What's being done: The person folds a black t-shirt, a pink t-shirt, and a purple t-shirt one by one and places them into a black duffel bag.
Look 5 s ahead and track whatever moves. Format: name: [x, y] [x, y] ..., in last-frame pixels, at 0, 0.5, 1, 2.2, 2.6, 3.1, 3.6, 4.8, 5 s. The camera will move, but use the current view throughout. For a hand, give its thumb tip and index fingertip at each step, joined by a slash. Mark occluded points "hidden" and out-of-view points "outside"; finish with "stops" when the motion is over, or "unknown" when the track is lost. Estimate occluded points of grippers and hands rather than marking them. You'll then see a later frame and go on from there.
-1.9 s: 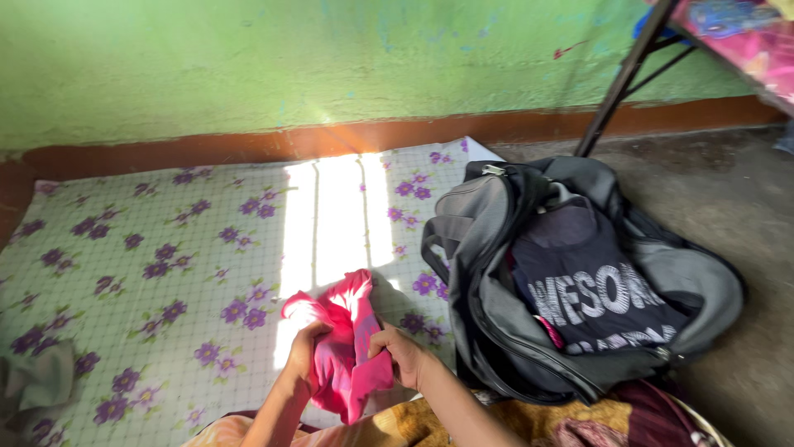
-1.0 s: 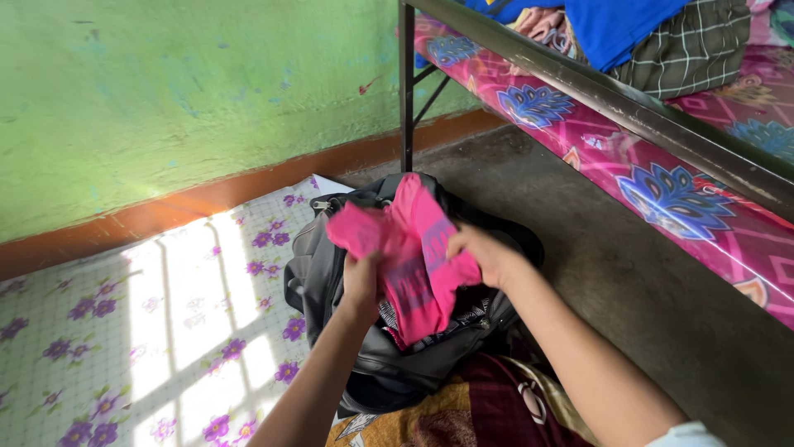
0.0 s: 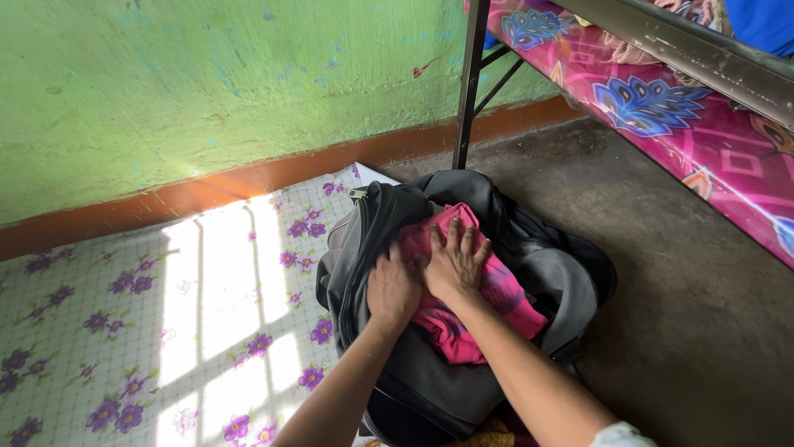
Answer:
pink t-shirt: [469, 286] [463, 284] [452, 299] [461, 328] [458, 334] [460, 321] outside stops
left hand: [414, 260]/[391, 240] [398, 268]/[401, 232] [455, 367]/[452, 336] [452, 411]/[441, 401] [458, 433]/[437, 424] outside outside outside outside
right hand: [415, 256]/[436, 223] [493, 221]/[497, 220] [466, 224]/[469, 219] [485, 345]/[481, 316] [429, 330]/[428, 293] [408, 325]/[408, 295] [263, 410]/[243, 370] outside outside

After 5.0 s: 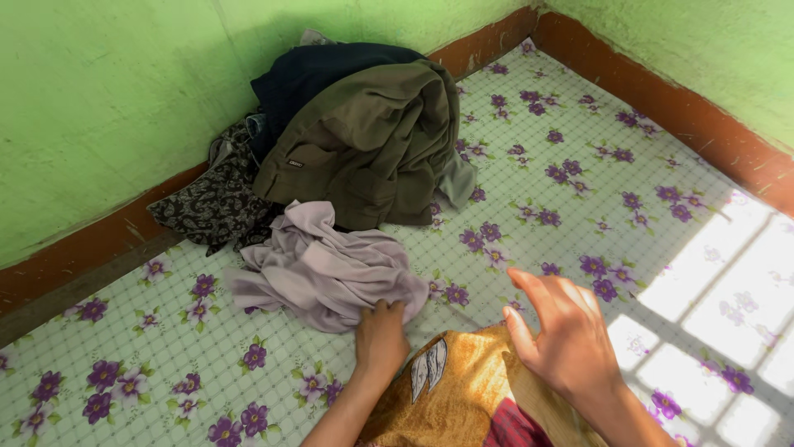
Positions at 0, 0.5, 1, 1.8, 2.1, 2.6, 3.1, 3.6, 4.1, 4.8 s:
light purple t-shirt: [333, 273] [498, 273] outside outside outside outside outside hidden hidden outside
left hand: [401, 334]/[403, 304] [603, 243]/[600, 197] outside outside outside outside outside unknown
right hand: [507, 313]/[515, 273] [554, 309]/[612, 231] outside outside outside outside outside unknown

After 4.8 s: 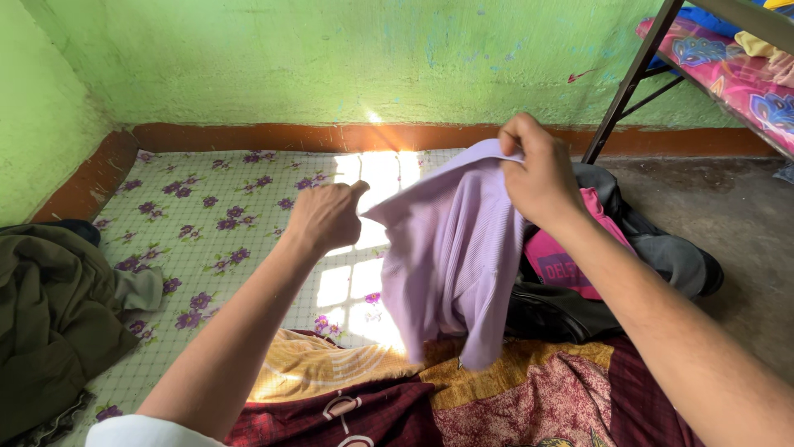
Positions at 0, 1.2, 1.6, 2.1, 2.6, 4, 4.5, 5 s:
light purple t-shirt: [453, 248] [427, 240] [428, 238] [452, 219] [451, 223] [392, 115] [392, 250] [389, 226]
left hand: [356, 211]/[364, 189] [464, 166]/[457, 150] [364, 179]/[392, 152] [331, 152]/[323, 172] [317, 148]/[332, 157] [269, 117]/[265, 84] [279, 222]/[287, 207] [302, 173]/[301, 133]
right hand: [516, 162]/[511, 149] [457, 222]/[497, 160] [519, 167]/[514, 166] [534, 110]/[531, 121] [515, 168]/[526, 156] [558, 116]/[570, 88] [542, 190]/[535, 191] [468, 133]/[473, 120]

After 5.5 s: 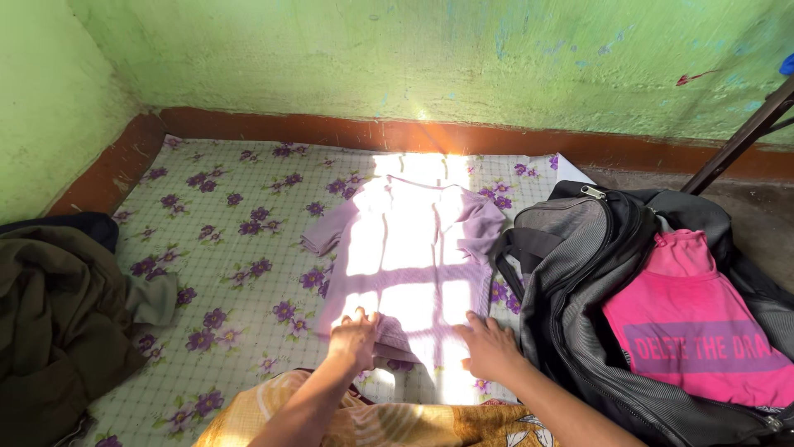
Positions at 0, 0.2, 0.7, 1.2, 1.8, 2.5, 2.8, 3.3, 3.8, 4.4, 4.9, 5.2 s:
light purple t-shirt: [409, 263] [417, 278] [429, 303] [429, 297] [434, 296] [430, 300] [428, 299] [428, 299] [436, 304] [410, 298] [411, 304] [403, 306]
left hand: [361, 350]/[368, 321] [384, 351]/[380, 350] [336, 297]/[322, 287] [328, 273]/[315, 270] [331, 237]/[321, 238] [400, 232]/[392, 214] [401, 279]/[388, 273] [414, 391]/[406, 371] [525, 374]/[500, 356] [459, 371]/[451, 368] [411, 369]/[392, 357] [390, 361]/[383, 372]
right hand: [467, 365]/[457, 326] [497, 366]/[495, 342] [442, 381]/[429, 354] [371, 346]/[354, 313] [346, 348]/[361, 322] [371, 315]/[377, 310] [399, 329]/[403, 328] [445, 315]/[451, 303] [471, 277]/[481, 263] [399, 305]/[400, 290] [455, 353]/[477, 326] [449, 363]/[454, 359]

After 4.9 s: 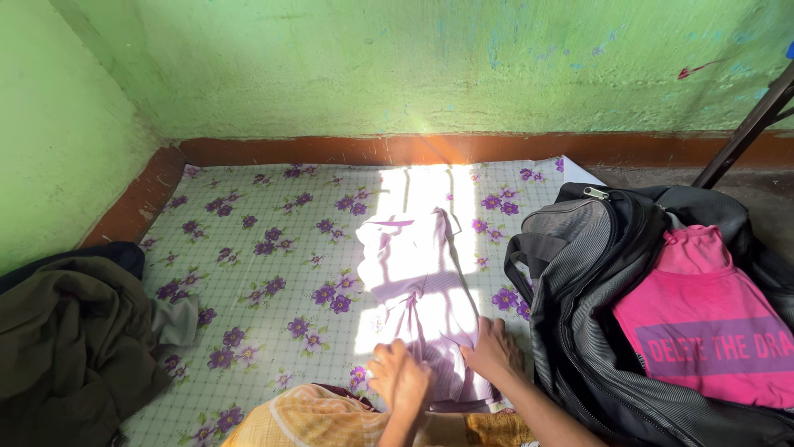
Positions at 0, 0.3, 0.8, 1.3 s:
light purple t-shirt: [419, 304] [413, 307] [421, 326] [419, 296]
left hand: [422, 367]/[403, 356] [402, 360]/[397, 372] [378, 357]/[367, 350] [381, 268]/[349, 263]
right hand: [466, 350]/[486, 323] [461, 361]/[467, 356] [485, 356]/[475, 358] [448, 270]/[466, 253]

